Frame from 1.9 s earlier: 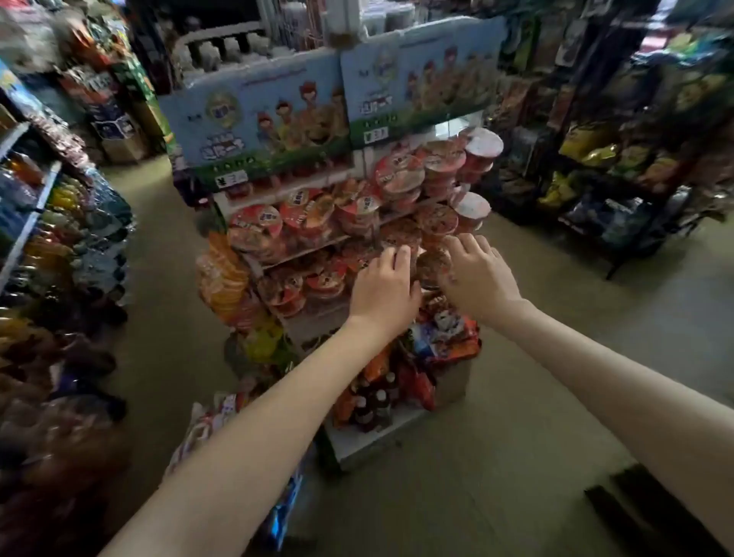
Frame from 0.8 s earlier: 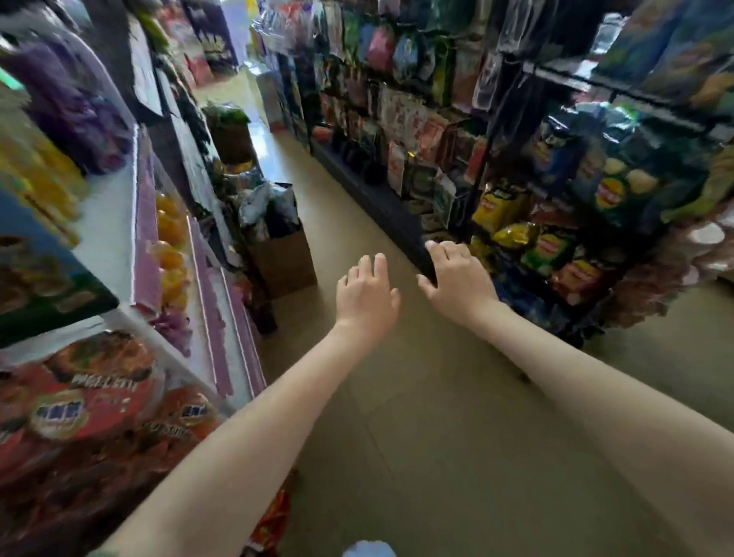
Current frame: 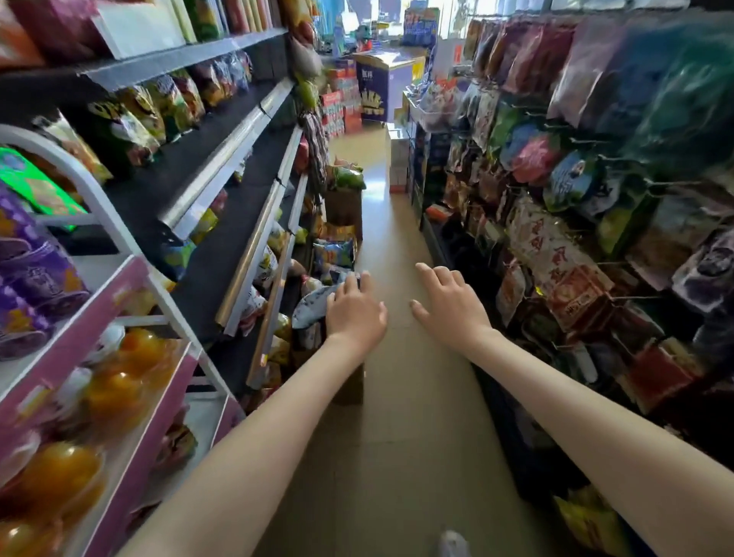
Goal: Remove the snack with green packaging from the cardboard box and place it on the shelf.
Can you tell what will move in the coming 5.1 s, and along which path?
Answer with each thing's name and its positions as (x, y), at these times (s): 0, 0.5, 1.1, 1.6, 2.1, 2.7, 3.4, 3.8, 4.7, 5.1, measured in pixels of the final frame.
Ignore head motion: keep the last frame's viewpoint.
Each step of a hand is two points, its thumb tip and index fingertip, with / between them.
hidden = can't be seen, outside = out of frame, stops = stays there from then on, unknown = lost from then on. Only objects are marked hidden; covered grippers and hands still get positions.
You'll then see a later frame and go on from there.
green onion rings bag: (347, 178) (347, 178) (347, 178) (347, 178) (347, 178) (346, 179) (329, 130) (310, 103) (289, 120) (277, 118)
left hand: (380, 302)/(362, 270) (374, 179)/(360, 162) (362, 127)/(353, 118) (351, 127)/(343, 122) (335, 144)/(327, 142) (336, 172)/(327, 172) (328, 122)/(319, 118) (319, 100)/(312, 88) (298, 108)/(288, 100) (289, 109)/(279, 99)
right hand: (411, 299)/(421, 261) (395, 171)/(396, 150) (378, 126)/(378, 111) (369, 122)/(366, 109) (355, 150)/(346, 140) (349, 180)/(337, 172) (336, 128)/(324, 116) (315, 100)/(304, 86) (298, 110)/(292, 98) (291, 118)/(286, 100)

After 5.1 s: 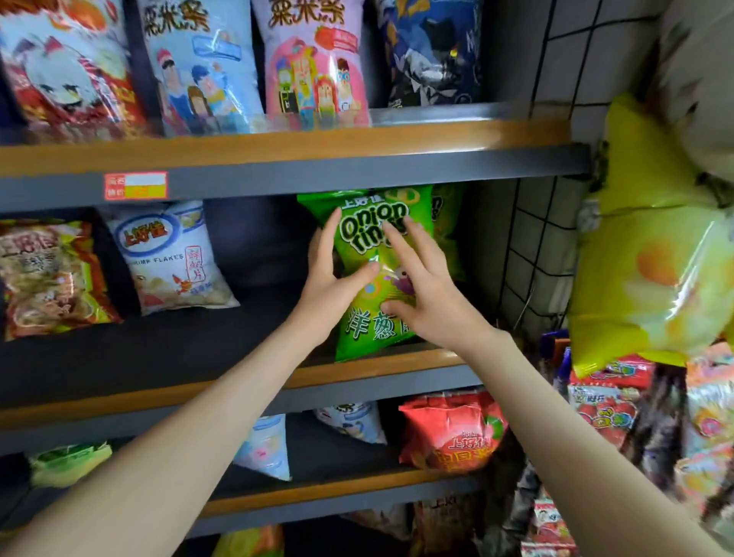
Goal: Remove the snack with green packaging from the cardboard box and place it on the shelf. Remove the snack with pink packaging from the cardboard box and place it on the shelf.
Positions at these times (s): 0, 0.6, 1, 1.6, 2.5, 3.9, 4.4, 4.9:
green onion rings bag: (376, 270) (431, 252) (434, 245) (423, 293) stops
left hand: (382, 265)/(348, 206) (408, 290)/(426, 225) (432, 313)/(433, 253) outside outside/(384, 508) outside outside outside
right hand: (384, 304)/(389, 225) (440, 284)/(459, 216) (452, 310)/(462, 259) outside outside/(516, 494) outside outside outside

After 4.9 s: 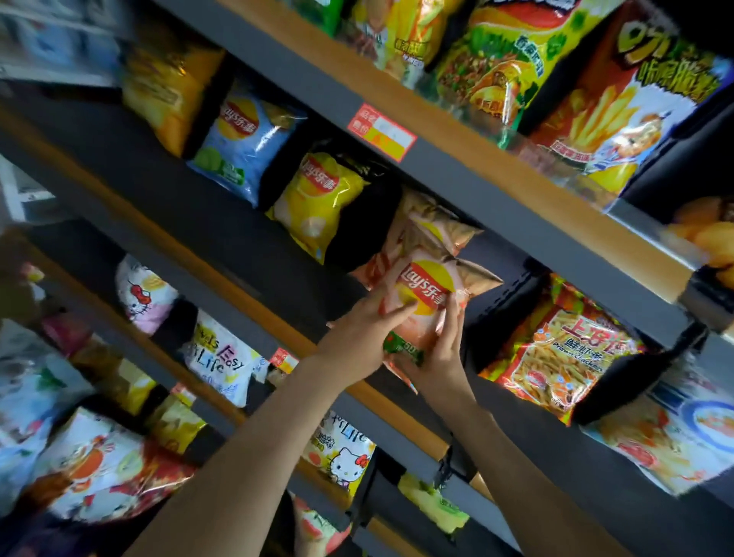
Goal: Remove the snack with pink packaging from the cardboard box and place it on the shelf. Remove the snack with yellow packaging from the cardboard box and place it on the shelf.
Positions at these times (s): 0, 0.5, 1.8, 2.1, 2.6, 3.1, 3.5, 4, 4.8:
pink Lay's chip bag: (422, 304) (396, 261) hidden hidden hidden hidden hidden hidden hidden
left hand: (383, 333)/(418, 295) (354, 310)/(385, 260) outside outside outside outside outside outside outside
right hand: (393, 355)/(449, 296) (374, 325)/(389, 254) outside outside outside outside outside outside outside

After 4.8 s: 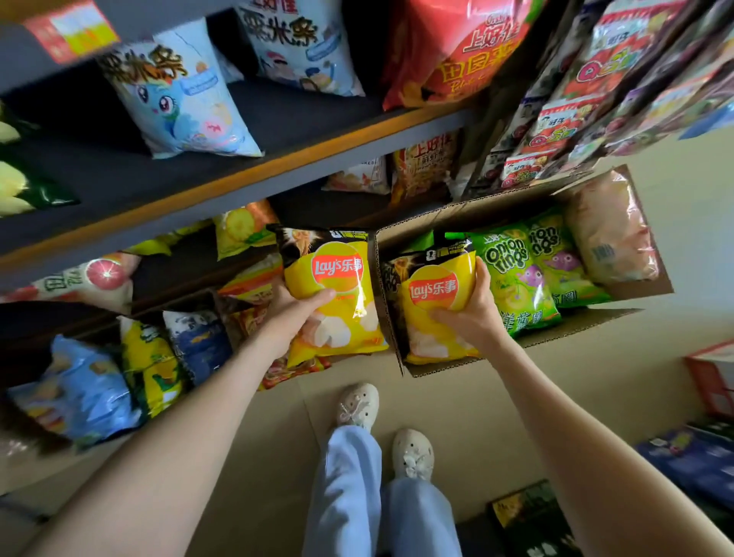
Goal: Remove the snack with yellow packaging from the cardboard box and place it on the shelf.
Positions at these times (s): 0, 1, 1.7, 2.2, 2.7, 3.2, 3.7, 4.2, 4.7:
yellow Lay's chip bag: (330, 296) outside hidden outside outside outside outside outside outside
yellow Lay's chip bag: (439, 303) hidden hidden hidden outside outside hidden hidden hidden

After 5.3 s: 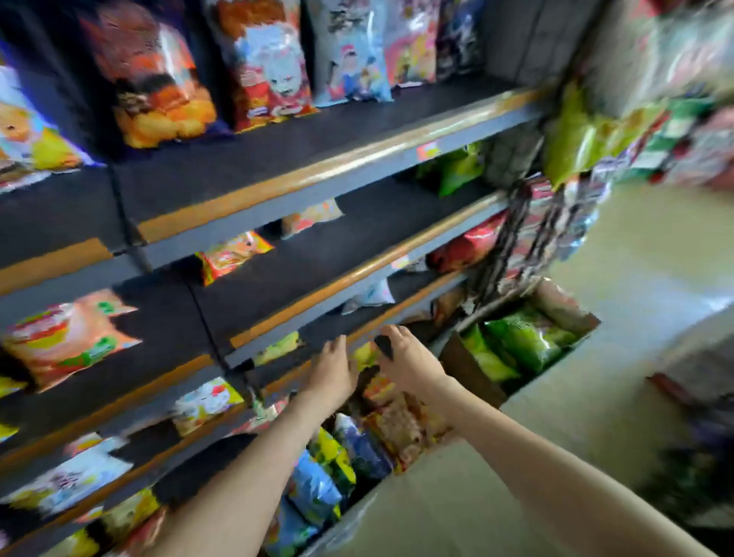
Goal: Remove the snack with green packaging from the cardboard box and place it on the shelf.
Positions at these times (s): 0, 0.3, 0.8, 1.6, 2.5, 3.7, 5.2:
green onion rings bag: (518, 341) (518, 341) (518, 341) (527, 335) (544, 229) (412, 165) hidden
left hand: (355, 359)/(341, 332) (504, 332)/(489, 313) (521, 311)/(512, 300) (530, 334)/(509, 318) (541, 252)/(517, 219) (402, 188)/(396, 157) (477, 365)/(479, 347)
right hand: (379, 351)/(381, 328) (545, 340)/(553, 317) (564, 326)/(575, 303) (532, 335)/(542, 316) (559, 248)/(545, 224) (414, 191)/(414, 148) (491, 378)/(486, 341)

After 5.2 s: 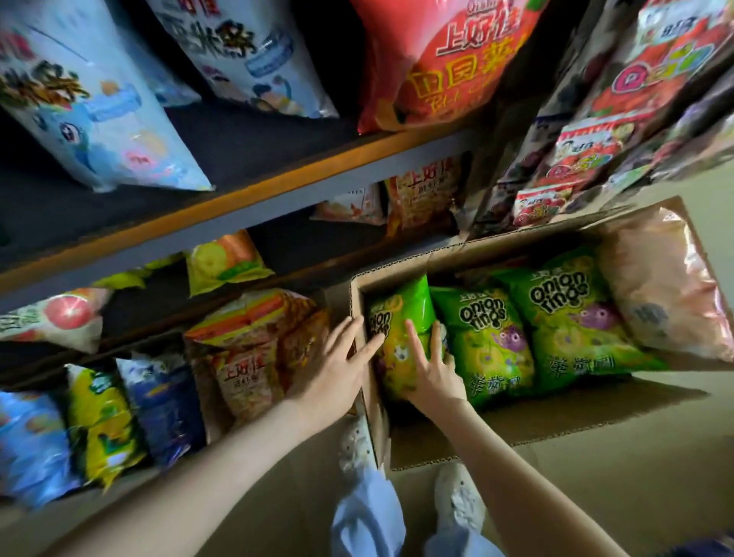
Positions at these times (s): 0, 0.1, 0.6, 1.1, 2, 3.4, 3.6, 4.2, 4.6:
green onion rings bag: (404, 335) (402, 336) (457, 329) hidden hidden hidden hidden outside outside
green onion rings bag: (487, 342) (487, 342) (487, 342) (487, 342) hidden (479, 340) (478, 342) (455, 323) (496, 137)
left hand: (355, 370)/(379, 335) (351, 364)/(373, 331) (436, 380)/(392, 284) unknown
right hand: (396, 387)/(413, 319) (402, 381)/(414, 317) (482, 407)/(528, 282) unknown

